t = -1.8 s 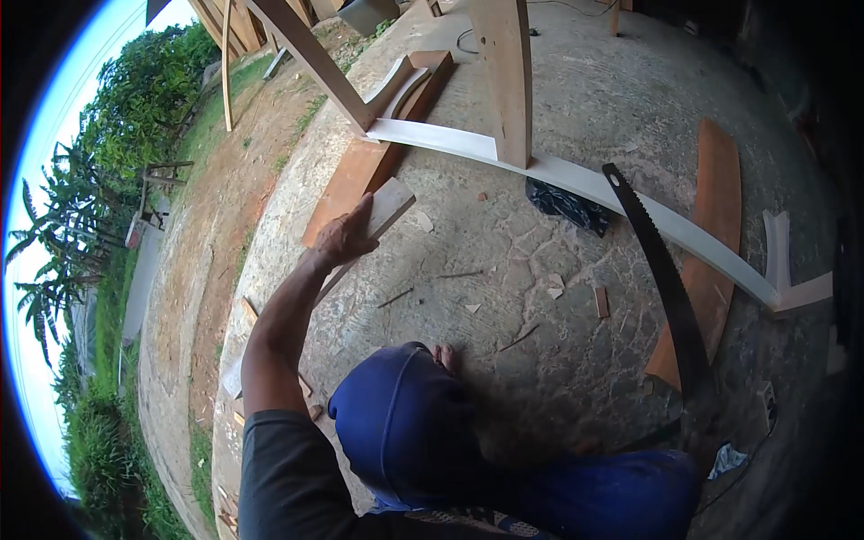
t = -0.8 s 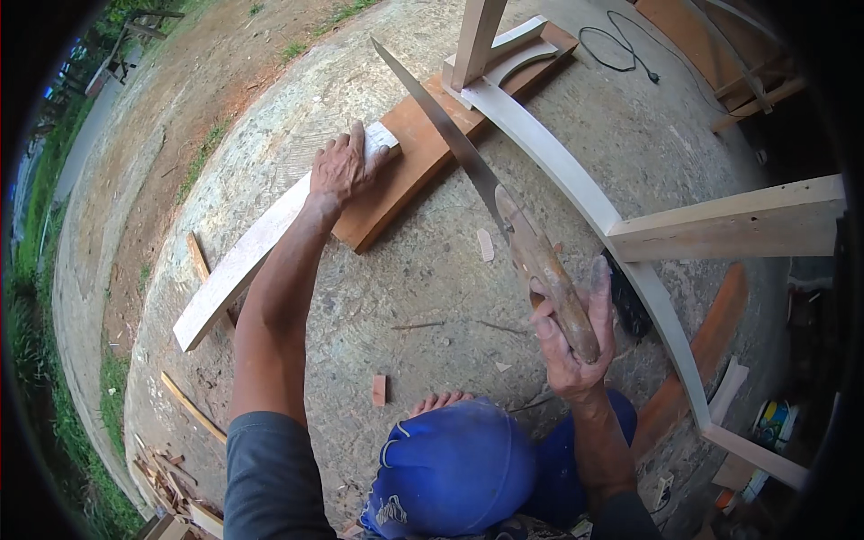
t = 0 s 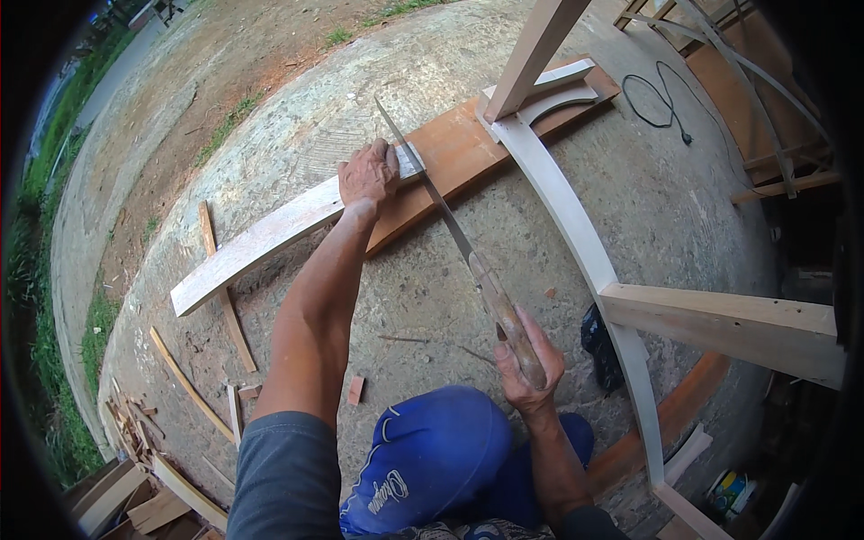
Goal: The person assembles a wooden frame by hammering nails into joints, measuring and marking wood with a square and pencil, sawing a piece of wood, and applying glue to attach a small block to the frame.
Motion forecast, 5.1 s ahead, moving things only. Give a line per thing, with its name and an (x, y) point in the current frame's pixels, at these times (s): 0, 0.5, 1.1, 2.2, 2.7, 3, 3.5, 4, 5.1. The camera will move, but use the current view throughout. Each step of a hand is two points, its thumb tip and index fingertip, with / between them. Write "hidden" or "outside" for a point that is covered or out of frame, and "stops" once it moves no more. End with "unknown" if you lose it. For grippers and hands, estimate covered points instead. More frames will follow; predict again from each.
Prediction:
hand saw with wooden handle: (463, 243) (455, 253) (457, 251) (478, 285) (468, 256) (440, 216) (433, 184) (432, 176) (442, 232)
right hand: (496, 347)/(520, 305) (488, 360)/(512, 319) (492, 362)/(513, 323) (517, 398)/(539, 357) (503, 360)/(526, 317) (465, 312)/(489, 268) (460, 284)/(483, 241) (458, 280)/(480, 237) (470, 329)/(490, 291)

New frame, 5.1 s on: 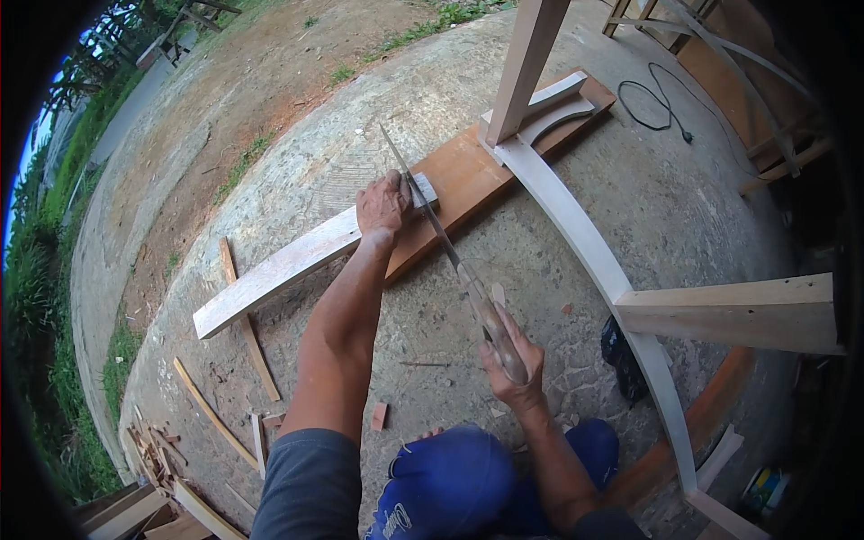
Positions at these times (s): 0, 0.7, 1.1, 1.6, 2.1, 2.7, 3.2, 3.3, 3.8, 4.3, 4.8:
hand saw with wooden handle: (454, 256) (477, 315) (477, 314) (477, 314) (476, 308) (472, 308) (470, 305) (442, 234) (441, 231) (485, 286) (489, 299)
right hand: (487, 350)/(505, 310) (509, 407)/(521, 375) (506, 409)/(520, 376) (508, 405)/(518, 374) (502, 393)/(512, 360) (503, 400)/(511, 367) (501, 395)/(507, 365) (475, 323)/(483, 287) (474, 320)/(481, 285) (516, 386)/(532, 352) (534, 400)/(547, 366)

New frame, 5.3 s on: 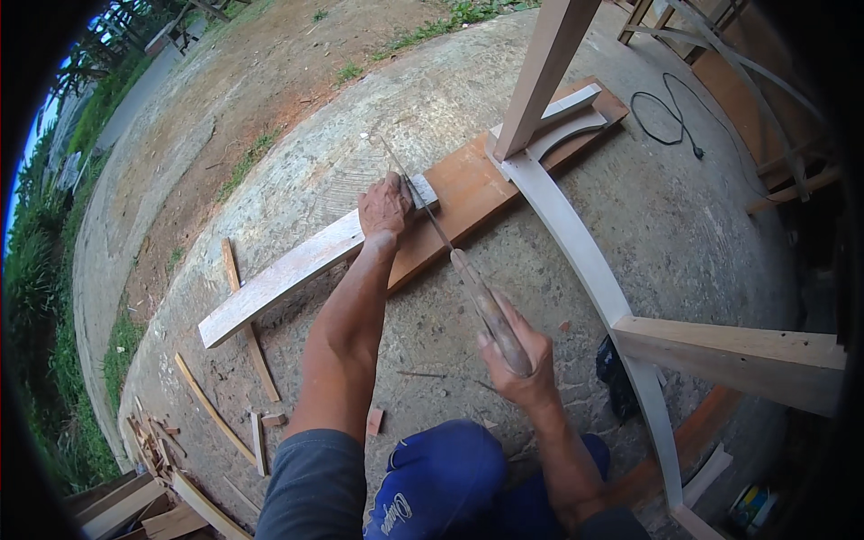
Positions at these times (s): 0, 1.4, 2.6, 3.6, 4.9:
hand saw with wooden handle: (450, 246) (424, 185) (475, 297) (485, 308) (443, 214)
right hand: (492, 343)/(502, 296) (459, 278)/(469, 239) (510, 385)/(519, 344) (514, 392)/(523, 358) (480, 305)/(485, 263)

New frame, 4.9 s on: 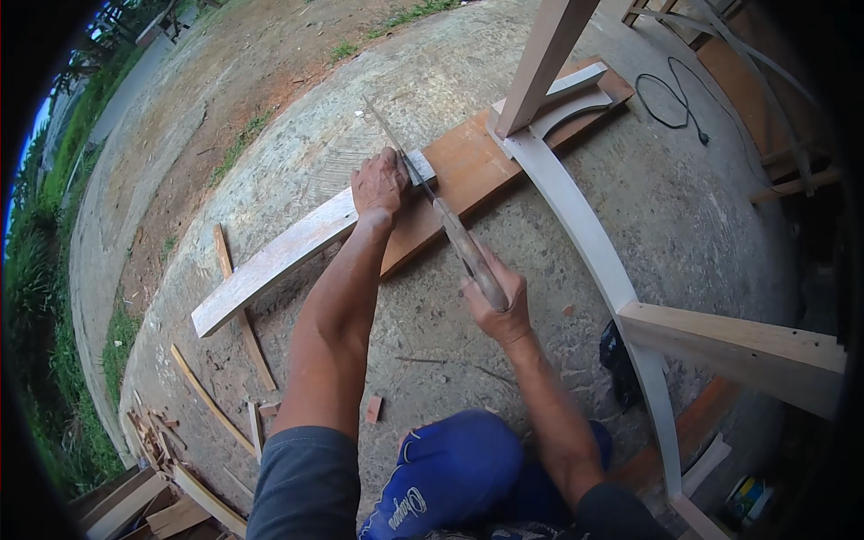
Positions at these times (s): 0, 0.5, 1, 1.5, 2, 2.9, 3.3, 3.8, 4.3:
hand saw with wooden handle: (431, 194) (435, 214) (429, 205) (430, 204) (424, 196) (499, 273) (505, 289) stops
curved pale wooden beam: (300, 243) (296, 244) (296, 243) (296, 242) (293, 247) (268, 321) (611, 535) outside outside
blue and white glue pouch: hidden hidden hidden hidden hidden hidden outside outside (573, 533)
left hand: (398, 161)/(392, 168) (392, 159)/(385, 167) (393, 157)/(386, 165) (394, 159)/(387, 165) (393, 159)/(385, 166) (418, 340)/(420, 253) (662, 528)/(745, 432) unknown
right hand: (474, 289)/(478, 245) (479, 311)/(487, 271) (471, 291)/(479, 250) (472, 299)/(480, 257) (466, 287)/(474, 245) (529, 382)/(516, 355) (514, 450)/(595, 377) outside/(691, 506) outside

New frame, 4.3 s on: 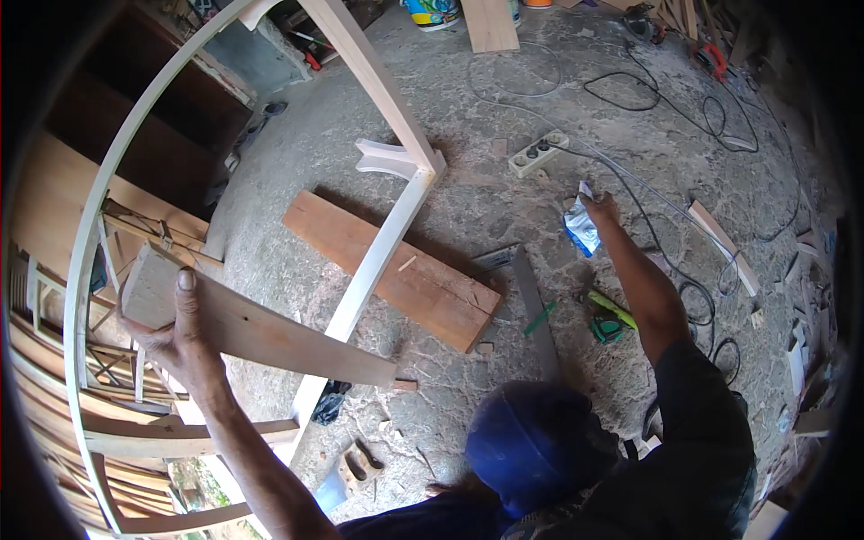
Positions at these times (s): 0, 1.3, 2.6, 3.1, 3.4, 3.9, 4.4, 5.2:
curved pale wooden beam: (250, 331) (289, 306) (272, 315) (266, 300) (260, 291) (295, 294) (291, 311) (283, 307)
blue and white glue pouch: (582, 224) (362, 249) (167, 274) (467, 184) (580, 199) (595, 240) stops
left hand: (190, 266)/(147, 268) (268, 214)/(215, 206) (280, 287)/(237, 205) (232, 280)/(223, 237) (220, 269)/(219, 235) (309, 261)/(267, 194) (307, 275)/(260, 195) (290, 264)/(249, 198)
right hand: (589, 194)/(615, 189) (378, 162)/(380, 149) (273, 135)/(242, 166) (466, 145)/(438, 124) (585, 198)/(580, 160) (359, 186)/(270, 152) (306, 187)/(213, 219) (318, 216)/(220, 197)

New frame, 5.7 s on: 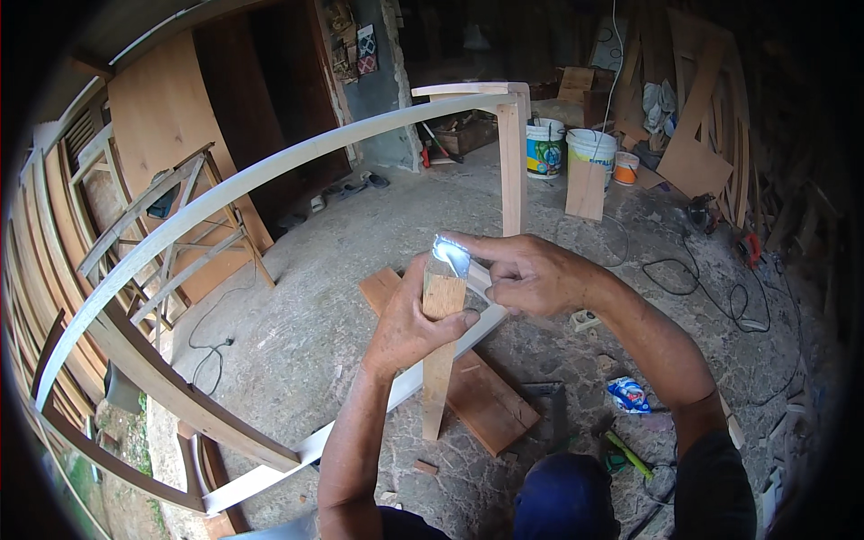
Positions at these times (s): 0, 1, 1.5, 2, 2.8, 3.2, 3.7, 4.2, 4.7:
curved pale wooden beam: (439, 351) (448, 341) (339, 472) (337, 483) (330, 490) (327, 490) (323, 491) (330, 487) (332, 484)
left hand: (473, 321)/(448, 260) (472, 328)/(442, 280) (178, 499)/(183, 472) outside/(265, 524) (260, 533)/(272, 517) unknown
right hand: (500, 293)/(453, 234) (537, 330)/(460, 285) (554, 366)/(521, 315) (484, 443)/(470, 383) (476, 436)/(463, 405) (468, 402)/(449, 374) (484, 450)/(458, 404) (487, 448)/(455, 394) (483, 439)/(472, 400)

